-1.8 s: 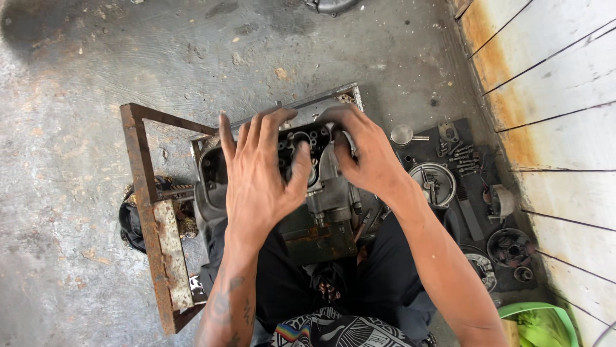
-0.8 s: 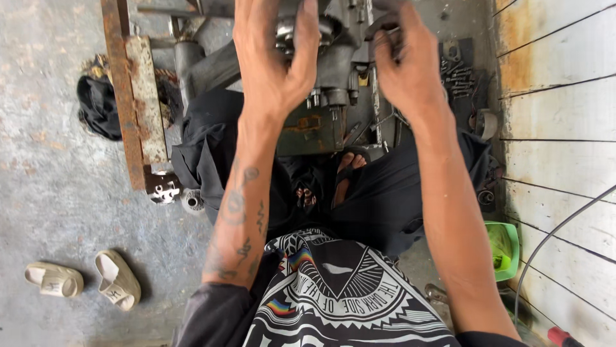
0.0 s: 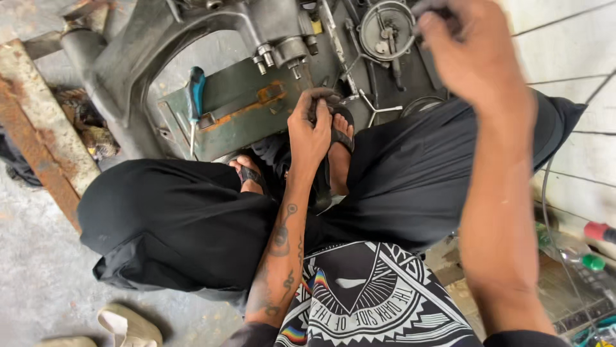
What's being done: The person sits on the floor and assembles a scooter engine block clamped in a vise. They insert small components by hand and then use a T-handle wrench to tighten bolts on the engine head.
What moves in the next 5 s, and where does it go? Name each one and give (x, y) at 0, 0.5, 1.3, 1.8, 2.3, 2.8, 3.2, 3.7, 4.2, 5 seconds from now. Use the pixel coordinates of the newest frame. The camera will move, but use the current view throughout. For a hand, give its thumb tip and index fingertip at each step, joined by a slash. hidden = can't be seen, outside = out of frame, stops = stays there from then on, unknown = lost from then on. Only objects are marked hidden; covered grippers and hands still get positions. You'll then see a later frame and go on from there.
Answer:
Y-shaped chrome socket wrench: (373, 111) (372, 114) (399, 95) (475, 36) hidden hidden outside outside outside outside
left hand: (324, 103)/(332, 94) (352, 120)/(361, 109) (343, 127)/(345, 107) (299, 69)/(303, 5) outside outside outside outside outside outside
right hand: (424, 20)/(414, 25) (376, 120)/(390, 118) (394, 114)/(386, 119) (535, 54)/(467, 102) unknown

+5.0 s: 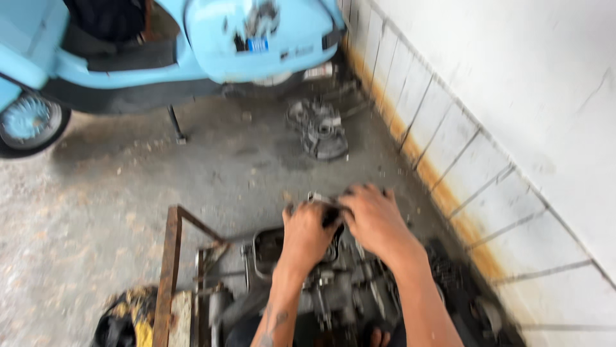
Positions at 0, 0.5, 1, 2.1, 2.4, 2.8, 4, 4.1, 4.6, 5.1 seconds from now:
Y-shaped chrome socket wrench: (335, 205) (343, 208) (342, 211) (338, 215) stops
left hand: (341, 224)/(332, 215) (341, 224)/(336, 217) (334, 224)/(338, 219) (337, 221)/(334, 212) (327, 202)/(316, 184) (356, 248)/(350, 217) (346, 230)/(337, 217) (342, 225)/(337, 221) (342, 225)/(334, 225) (340, 224)/(336, 218)
right hand: (343, 216)/(341, 206) (343, 217)/(351, 202) (344, 214)/(333, 185) (355, 195)/(352, 182) (374, 205)/(371, 208) (355, 239)/(350, 218) (338, 219)/(328, 205) (340, 217)/(330, 203) (364, 196)/(365, 183) (361, 236)/(351, 219)

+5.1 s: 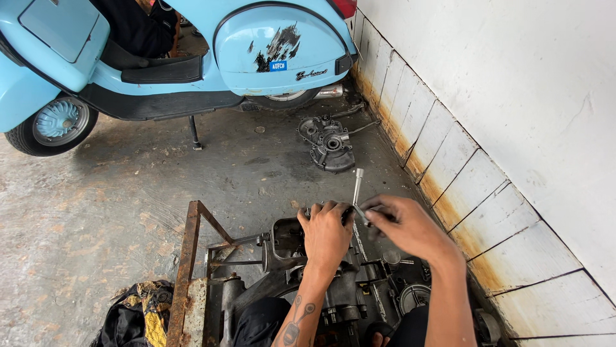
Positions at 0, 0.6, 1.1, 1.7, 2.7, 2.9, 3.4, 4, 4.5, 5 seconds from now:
left hand: (351, 214)/(347, 209) (350, 213)/(346, 212) (350, 217)/(344, 203) (324, 220)/(335, 192) (335, 192)/(338, 184) (338, 186)/(344, 170) (375, 237)/(372, 215) (377, 229)/(368, 215) (344, 188)/(342, 172) (349, 217)/(352, 191)
right hand: (371, 218)/(362, 206) (380, 178)/(377, 179) (386, 202)/(381, 198) (378, 173)/(370, 162) (392, 195)/(385, 189) (394, 198)/(385, 197) (378, 176)/(373, 167) (367, 175)/(360, 169) (389, 193)/(387, 191) (358, 206)/(351, 211)

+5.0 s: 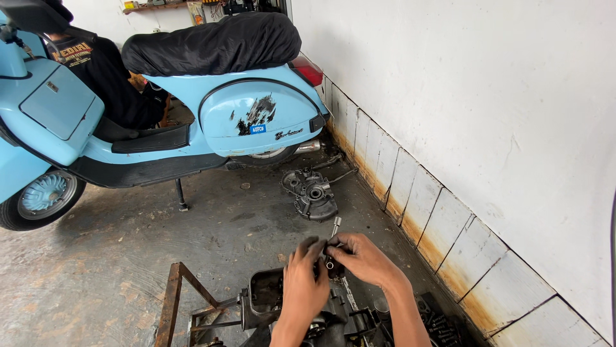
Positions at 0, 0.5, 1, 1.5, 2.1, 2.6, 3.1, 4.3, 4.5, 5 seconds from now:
left hand: (321, 263)/(323, 237) (332, 262)/(328, 253) (309, 237)/(306, 224) (322, 252)/(331, 240) (321, 259)/(325, 248) (319, 234)/(319, 214) (350, 277)/(346, 260) (315, 240)/(310, 222) (330, 248)/(327, 234) (350, 282)/(338, 256)
right hand: (327, 251)/(323, 257) (339, 230)/(339, 218) (356, 230)/(358, 229) (333, 238)/(330, 243) (344, 234)/(345, 230) (348, 235)/(344, 238) (341, 226)/(335, 219) (353, 255)/(354, 263) (335, 266)/(341, 276) (330, 238)/(332, 219)

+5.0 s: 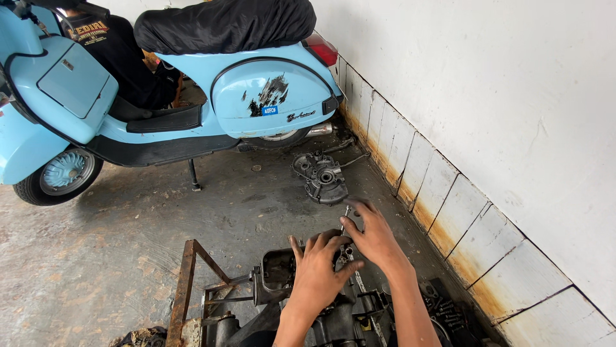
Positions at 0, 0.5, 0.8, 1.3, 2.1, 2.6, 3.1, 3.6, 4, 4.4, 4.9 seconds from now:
Y-shaped chrome socket wrench: (341, 237) (340, 236) (342, 232) (312, 238) (316, 248) (319, 241) (323, 246) (319, 252) (321, 249) stops
left hand: (362, 264)/(349, 238) (325, 227)/(325, 220) (326, 223)/(327, 217) (291, 227)/(294, 220) (316, 253)/(315, 243) (304, 236)/(308, 230) (309, 231)/(314, 235) (319, 270)/(316, 235) (324, 257)/(324, 241) (323, 253)/(317, 239) (320, 255)/(318, 247)
right hand: (342, 220)/(344, 201) (362, 227)/(360, 230) (367, 222)/(363, 228) (337, 217)/(333, 226) (337, 226)/(333, 231) (333, 223)/(331, 227) (343, 244)/(340, 245) (316, 257)/(345, 269) (334, 234)/(328, 211) (329, 234)/(348, 233) (330, 228)/(330, 211)

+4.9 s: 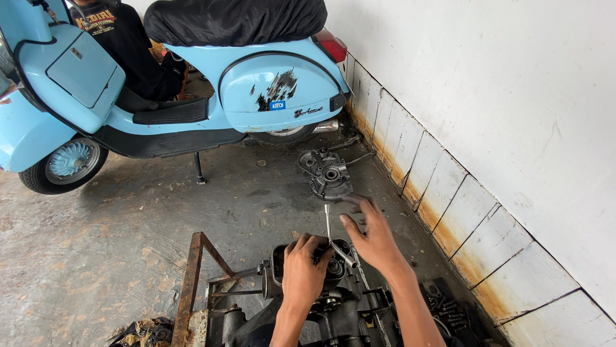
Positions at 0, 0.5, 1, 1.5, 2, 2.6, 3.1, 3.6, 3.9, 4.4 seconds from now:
left hand: (331, 250)/(328, 243) (349, 271)/(329, 237) (319, 248)/(314, 236) (340, 226)/(339, 213) (354, 270)/(351, 260) (324, 222)/(315, 204) (348, 257)/(347, 248) (311, 231)/(305, 212) (330, 216)/(325, 200) (361, 270)/(353, 251)
right hand: (342, 224)/(342, 207) (325, 217)/(320, 204) (356, 215)/(353, 224) (333, 248)/(331, 261) (343, 220)/(344, 199) (342, 241)/(343, 254) (354, 217)/(349, 199) (361, 220)/(358, 225) (338, 237)/(333, 240) (333, 215)/(325, 199)

